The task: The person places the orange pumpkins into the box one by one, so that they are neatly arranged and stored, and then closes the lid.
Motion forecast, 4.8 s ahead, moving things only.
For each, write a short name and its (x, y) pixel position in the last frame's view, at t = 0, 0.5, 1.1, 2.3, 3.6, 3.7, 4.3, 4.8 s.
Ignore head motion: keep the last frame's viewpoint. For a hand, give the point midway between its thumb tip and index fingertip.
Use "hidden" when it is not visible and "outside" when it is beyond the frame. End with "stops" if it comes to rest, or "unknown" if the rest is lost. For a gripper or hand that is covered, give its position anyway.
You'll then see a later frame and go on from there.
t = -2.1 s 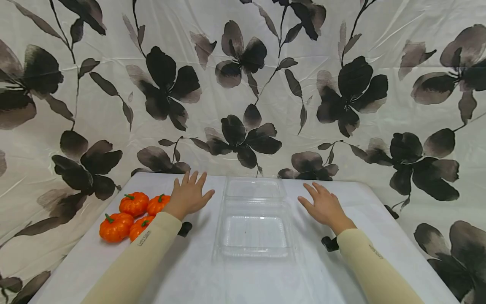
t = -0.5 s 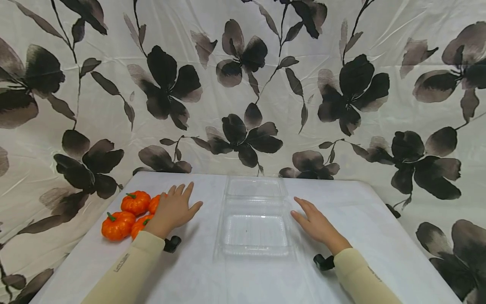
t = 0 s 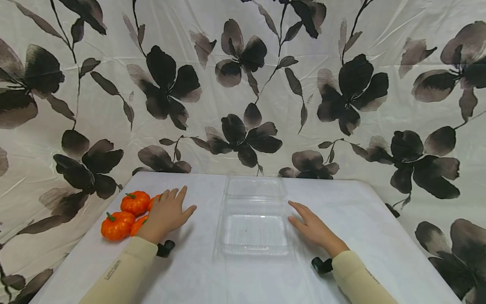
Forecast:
small orange pumpkin: (140, 226) (140, 226) (140, 226) (140, 226) (160, 225) (161, 224) (171, 221) (185, 217)
left hand: (184, 197) (176, 201) (168, 206) (154, 220) (159, 222) (161, 221) (168, 219) (181, 216)

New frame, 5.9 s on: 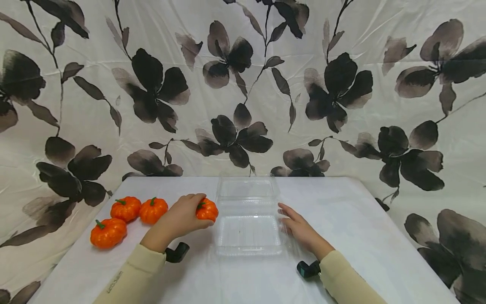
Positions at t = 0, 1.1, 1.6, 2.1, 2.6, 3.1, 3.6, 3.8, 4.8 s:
small orange pumpkin: (206, 210) (236, 215) (247, 222) (255, 226) (261, 227) (266, 229) stops
left hand: (203, 209) (234, 213) (244, 221) (252, 224) (258, 225) (263, 227) (265, 229) (266, 228) (248, 220)

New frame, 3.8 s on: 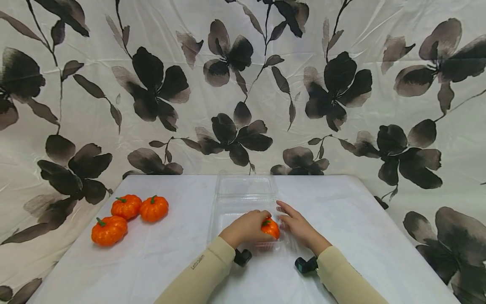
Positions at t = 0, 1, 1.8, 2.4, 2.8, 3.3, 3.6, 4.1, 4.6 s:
left hand: (265, 226) (248, 218) (224, 207) (209, 206) (198, 204) (185, 203) (179, 200) (165, 198) (156, 197)

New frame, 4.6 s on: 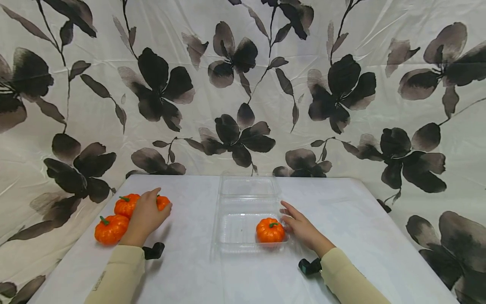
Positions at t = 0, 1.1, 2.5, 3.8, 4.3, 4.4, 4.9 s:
small orange pumpkin: (159, 205) (161, 204) (169, 201) (186, 194) (194, 197) (195, 198) (203, 200)
left hand: (159, 196) (156, 200) (165, 199) (182, 191) (190, 193) (191, 194) (199, 197)

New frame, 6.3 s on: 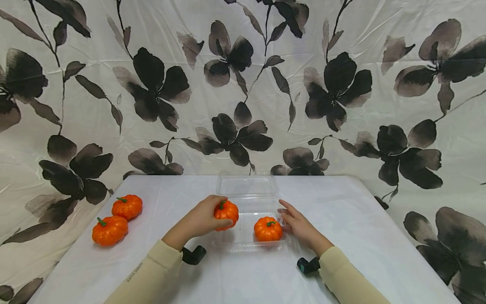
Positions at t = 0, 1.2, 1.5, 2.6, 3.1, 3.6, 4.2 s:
small orange pumpkin: (226, 214) (238, 225) (238, 227) (239, 230) stops
left hand: (224, 209) (237, 223) (237, 226) (237, 228) (234, 223) (224, 220) (212, 211)

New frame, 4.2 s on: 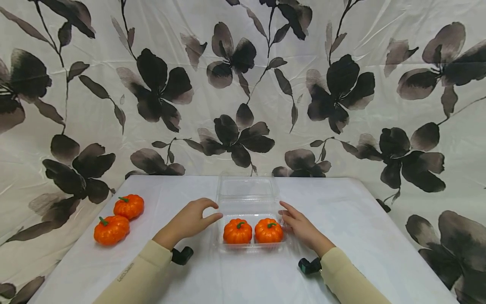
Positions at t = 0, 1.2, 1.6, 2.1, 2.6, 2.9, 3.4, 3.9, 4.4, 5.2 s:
left hand: (214, 212) (179, 206) (166, 206) (150, 208) (134, 211) (124, 213) (108, 216) (103, 219) (102, 223) (107, 227)

